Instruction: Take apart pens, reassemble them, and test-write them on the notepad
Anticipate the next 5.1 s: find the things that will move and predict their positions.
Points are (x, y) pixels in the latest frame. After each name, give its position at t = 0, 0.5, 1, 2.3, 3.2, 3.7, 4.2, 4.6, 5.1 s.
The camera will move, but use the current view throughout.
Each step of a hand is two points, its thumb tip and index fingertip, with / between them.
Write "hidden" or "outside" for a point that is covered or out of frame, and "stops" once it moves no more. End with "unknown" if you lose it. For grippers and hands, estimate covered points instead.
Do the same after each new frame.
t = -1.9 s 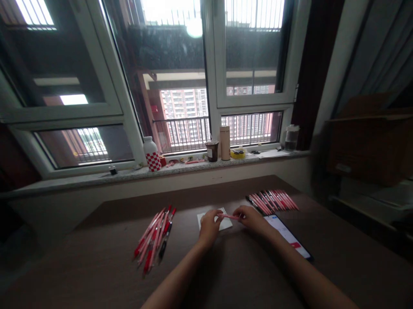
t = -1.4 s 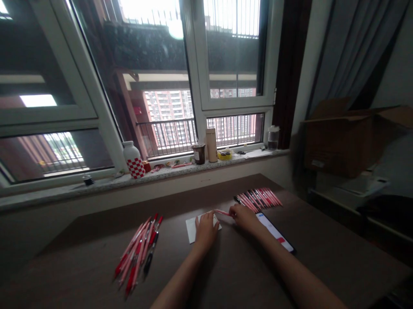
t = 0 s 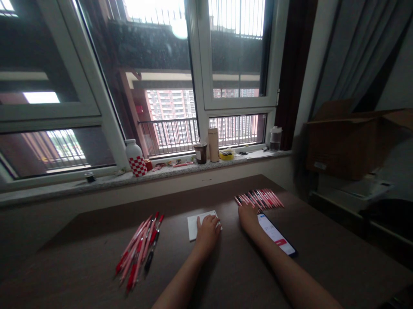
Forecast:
black pen with clear barrel: (152, 252) (152, 252) (152, 252) (152, 252) (153, 255) (170, 234) (172, 232) (190, 231) (201, 236)
left hand: (219, 225)/(221, 221) (219, 225)/(221, 220) (216, 225)/(218, 219) (186, 236)/(184, 233) (182, 237)/(176, 232) (176, 239)/(176, 230) (173, 239)/(178, 230) (189, 234)/(191, 225) (202, 239)/(201, 224)
right hand: (243, 211)/(240, 211) (245, 209)/(242, 210) (243, 209)/(240, 209) (215, 230)/(209, 225) (216, 231)/(210, 224) (217, 231)/(210, 224) (214, 232)/(209, 224) (215, 230)/(208, 222) (209, 233)/(208, 235)

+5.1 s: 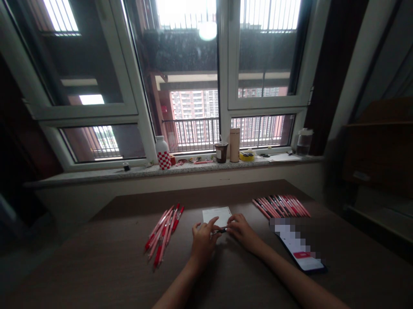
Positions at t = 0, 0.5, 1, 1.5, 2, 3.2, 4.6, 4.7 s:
left hand: (219, 233)/(219, 219) (219, 231)/(221, 229) stops
right hand: (227, 229)/(225, 230) (231, 221)/(228, 225) (230, 222)/(230, 230) (230, 227)/(231, 235) (229, 226)/(228, 227) (231, 225)/(230, 230) (229, 228)/(228, 232) (229, 229)/(228, 231)

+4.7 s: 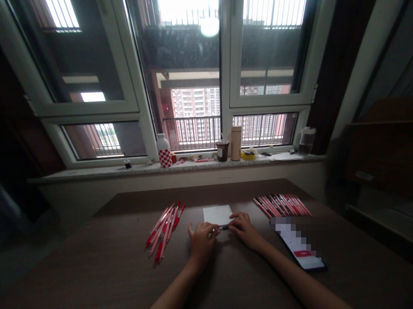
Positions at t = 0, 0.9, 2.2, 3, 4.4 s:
black pen with clear barrel: (220, 227) (220, 227) (219, 227) (210, 228) (212, 228)
thin black pen refill: hidden hidden (227, 225) (230, 221) (231, 217)
left hand: (219, 230)/(221, 229) (218, 230)/(221, 229) (216, 228)/(218, 227) (211, 226)/(213, 223) (213, 227)/(215, 227)
right hand: (229, 227)/(228, 229) (229, 227)/(229, 228) (236, 226)/(234, 225) (241, 225)/(239, 224) (238, 226)/(234, 222)

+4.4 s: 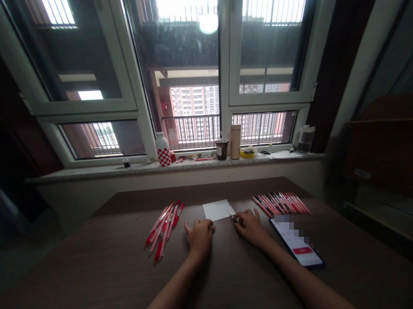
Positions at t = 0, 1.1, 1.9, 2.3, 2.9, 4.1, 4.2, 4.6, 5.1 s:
right hand: (237, 225)/(234, 220) (230, 226)/(228, 224) (229, 227)/(229, 226) (229, 226)/(228, 226) (229, 228)/(227, 227) (233, 223)/(232, 223) stops

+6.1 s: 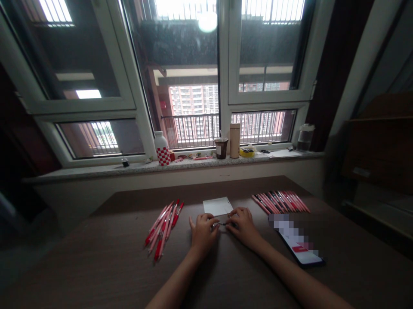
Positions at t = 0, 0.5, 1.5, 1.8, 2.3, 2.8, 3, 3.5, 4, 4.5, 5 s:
left hand: (218, 225)/(220, 223) (211, 222)/(214, 221) (212, 223)/(214, 222) (215, 225)/(218, 224) (215, 224)/(218, 224) (214, 224)/(215, 223) (214, 224)/(216, 223) (214, 224)/(216, 223) (214, 226)/(216, 225) (212, 224)/(212, 212) (214, 225)/(216, 224)
right hand: (227, 226)/(226, 225) (229, 223)/(228, 222) (225, 224)/(226, 223) (223, 224)/(222, 223) (223, 226)/(221, 225) (223, 228)/(223, 226) (223, 228)/(223, 226) (225, 223)/(224, 221) (232, 222)/(236, 222) (236, 218)/(235, 217) (233, 220)/(231, 219)

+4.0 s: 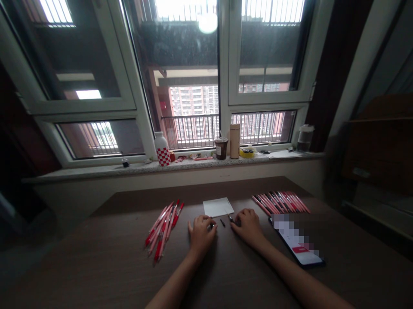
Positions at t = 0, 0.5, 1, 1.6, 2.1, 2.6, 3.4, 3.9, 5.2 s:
thin black pen refill: (231, 220) (228, 215) (225, 220) (223, 220) (223, 217) (219, 221) (217, 217) (215, 216) (218, 220)
left hand: (215, 226)/(216, 225) (213, 224)/(213, 213) (214, 225)/(216, 224) (209, 224)/(212, 224) (208, 223)/(210, 223) (208, 224)/(211, 224) (205, 221)/(207, 220) stops
right hand: (233, 223)/(237, 222) (236, 219)/(236, 218) (234, 221)/(232, 220) (239, 216)/(236, 215) (242, 214)/(240, 214) (238, 219)/(236, 218) (231, 224)/(230, 224) (225, 225)/(222, 226) (232, 218)/(228, 216)

